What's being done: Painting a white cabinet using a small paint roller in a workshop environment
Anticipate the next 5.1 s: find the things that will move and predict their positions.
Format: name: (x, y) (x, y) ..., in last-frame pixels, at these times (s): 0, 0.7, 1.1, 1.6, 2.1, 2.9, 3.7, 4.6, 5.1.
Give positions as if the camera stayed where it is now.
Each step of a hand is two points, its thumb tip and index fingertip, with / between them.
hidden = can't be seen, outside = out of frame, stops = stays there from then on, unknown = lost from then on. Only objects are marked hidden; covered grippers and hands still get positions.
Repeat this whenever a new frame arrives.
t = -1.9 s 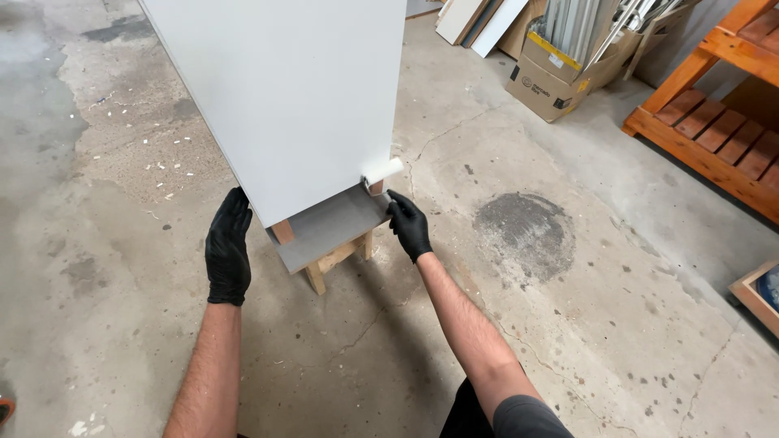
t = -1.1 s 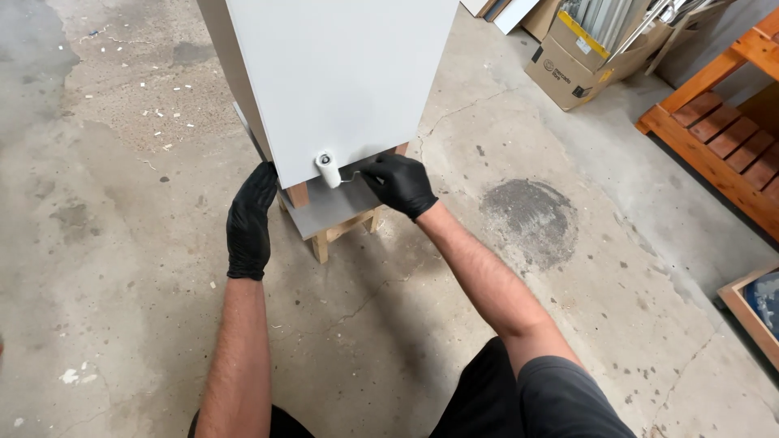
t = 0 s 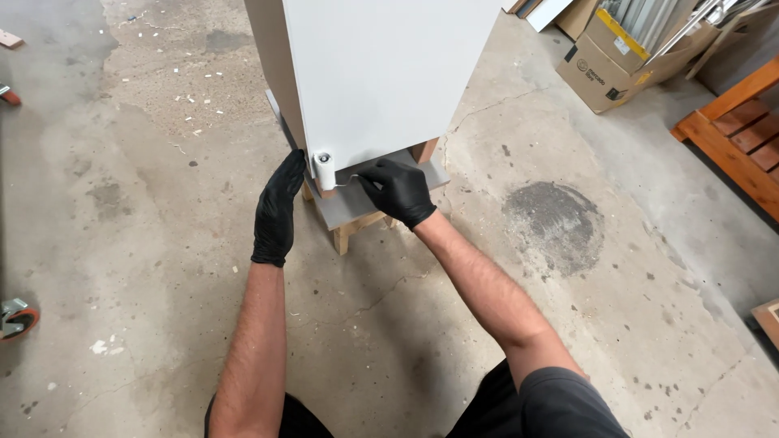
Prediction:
small white paint roller: (325, 172) (402, 143) (448, 142) (433, 134) (448, 131) (449, 134) (482, 131) (343, 168) (361, 161)
right hand: (359, 177)/(355, 174) (432, 156)/(432, 152) (471, 163)/(472, 156) (460, 151)/(461, 146) (471, 150)/(472, 145) (450, 170)/(453, 156) (486, 169)/(492, 152) (377, 180)/(368, 178) (390, 172)/(386, 169)

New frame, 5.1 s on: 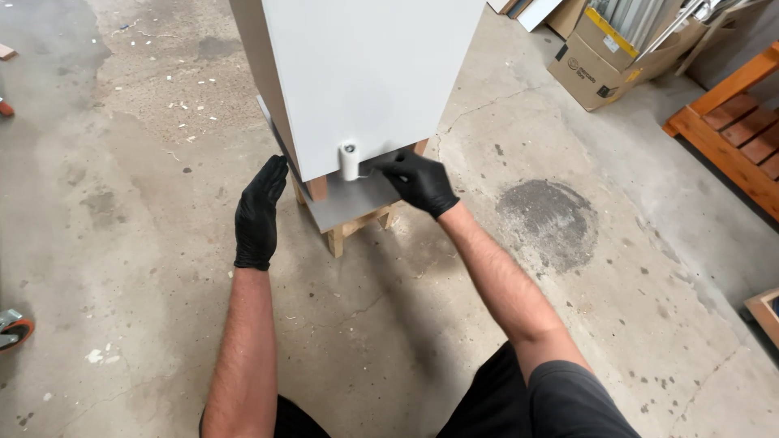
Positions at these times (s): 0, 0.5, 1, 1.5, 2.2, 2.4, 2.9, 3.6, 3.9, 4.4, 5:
small white paint roller: (349, 162) (400, 170) (324, 165) outside hidden hidden hidden outside (317, 143) (348, 165) (337, 50)
left hand: (257, 181)/(273, 158) (246, 183)/(266, 160) (234, 186)/(255, 159) (185, 95)/(222, 73) unknown
right hand: (379, 172)/(374, 169) (414, 205)/(412, 190) (333, 205)/(328, 187) (301, 52)/(294, 8) unknown

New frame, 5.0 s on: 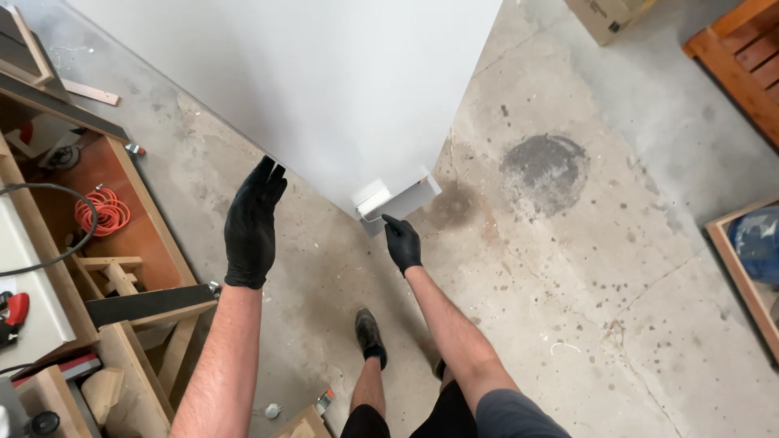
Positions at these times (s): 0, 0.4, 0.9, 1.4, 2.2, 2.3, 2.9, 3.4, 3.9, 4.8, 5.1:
small white paint roller: (374, 202) (348, 177) (250, 74) hidden (370, 171) (375, 185) (388, 208) (392, 197) (374, 153) hidden outside
left hand: (250, 195)/(262, 164) (215, 194)/(245, 153) (197, 185)/(227, 146) (193, 168)/(220, 124) (257, 190)/(260, 147) (284, 193)/(269, 160) (308, 210)/(298, 191) (308, 214)/(301, 191) (242, 194)/(263, 161) (239, 177)/(264, 140) (236, 180)/(259, 146)
right hand: (387, 226)/(383, 215) (372, 213)/(367, 197) (303, 176)/(292, 139) unknown

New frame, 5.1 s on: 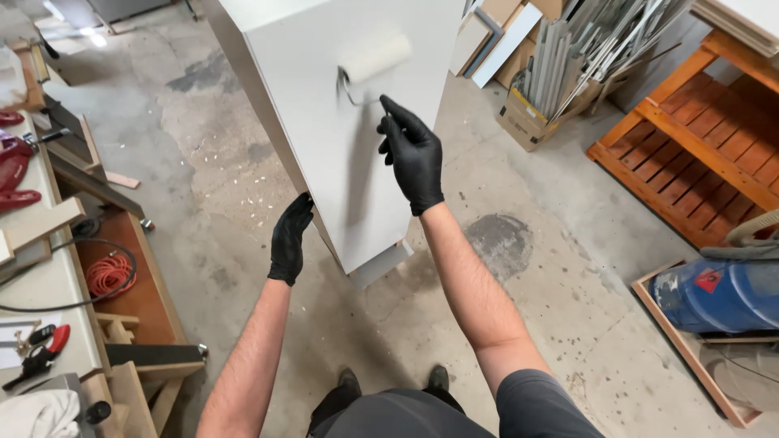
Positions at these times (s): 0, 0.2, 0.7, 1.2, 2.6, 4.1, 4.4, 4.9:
small white paint roller: (375, 61) (376, 144) (379, 234) (381, 252) (375, 140) (391, 220) (388, 238) (391, 242)
left hand: (291, 213)/(303, 196) (294, 214)/(302, 196) (310, 231)/(306, 216) (317, 248)/(312, 231) (284, 219)/(298, 198) (316, 236)/(310, 220) (300, 239)/(303, 227) (306, 236)/(307, 226)
right hand: (386, 120)/(386, 99) (385, 181)/(385, 167) (385, 251)/(386, 243) (387, 266)/(387, 261) (386, 178)/(386, 166) (397, 237)/(397, 229) (395, 252)/(395, 247) (398, 255)/(396, 250)

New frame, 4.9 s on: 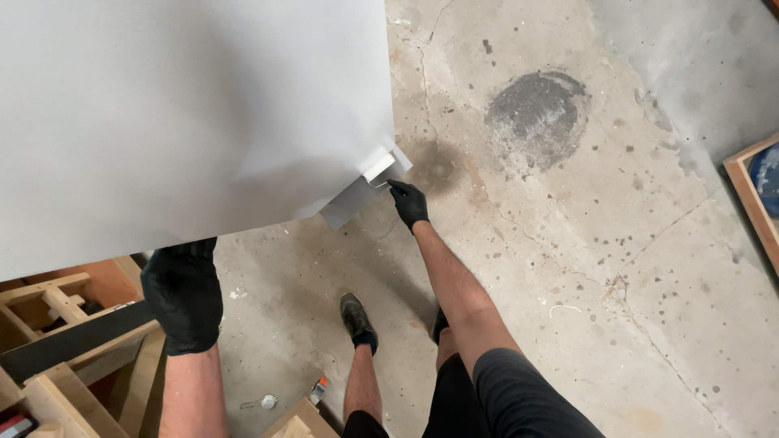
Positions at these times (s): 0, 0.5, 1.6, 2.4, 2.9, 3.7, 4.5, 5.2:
small white paint roller: (379, 168) (373, 150) hidden (343, 25) (383, 153) (392, 150) outside hidden
left hand: (171, 250)/(172, 224) (206, 249)/(173, 215) (97, 242)/(114, 199) (88, 271)/(104, 224) (147, 275)/(156, 228) (161, 268)/(162, 231) (97, 293)/(117, 234) (121, 258)/(136, 215)

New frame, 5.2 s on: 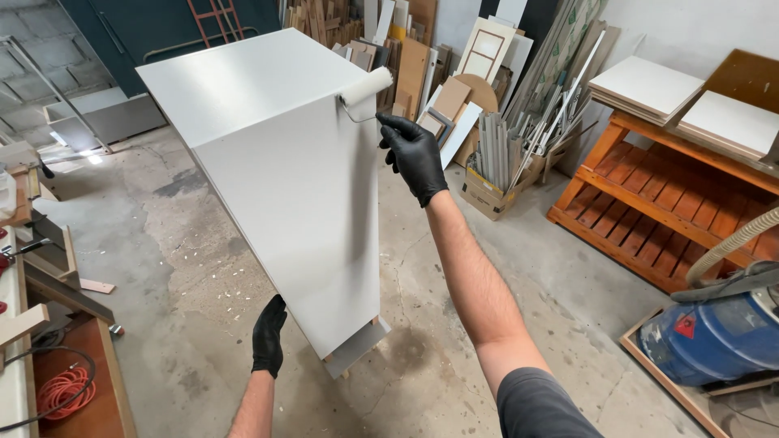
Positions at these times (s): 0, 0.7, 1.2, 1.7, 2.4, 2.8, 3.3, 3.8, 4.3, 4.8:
small white paint roller: (366, 88) (382, 268) (379, 313) (375, 324) (368, 293) (364, 237) (345, 121) (333, 101) (351, 255) (358, 324)
left hand: (268, 311)/(274, 298) (275, 318)/(277, 307) (261, 324)/(266, 309) (254, 330)/(260, 312) (268, 320)/(273, 306) (265, 312)/(277, 299) (271, 308)/(280, 294) (272, 308)/(282, 295) (269, 317)/(279, 303) (268, 317)/(279, 301)
right hand: (384, 129)/(377, 114) (390, 288)/(389, 281) (388, 327)/(383, 322) (383, 337)/(380, 334) (377, 310)/(376, 305) (377, 262)/(375, 256) (363, 160)/(360, 149) (346, 147)/(347, 133) (360, 280)/(359, 271) (364, 340)/(365, 335)

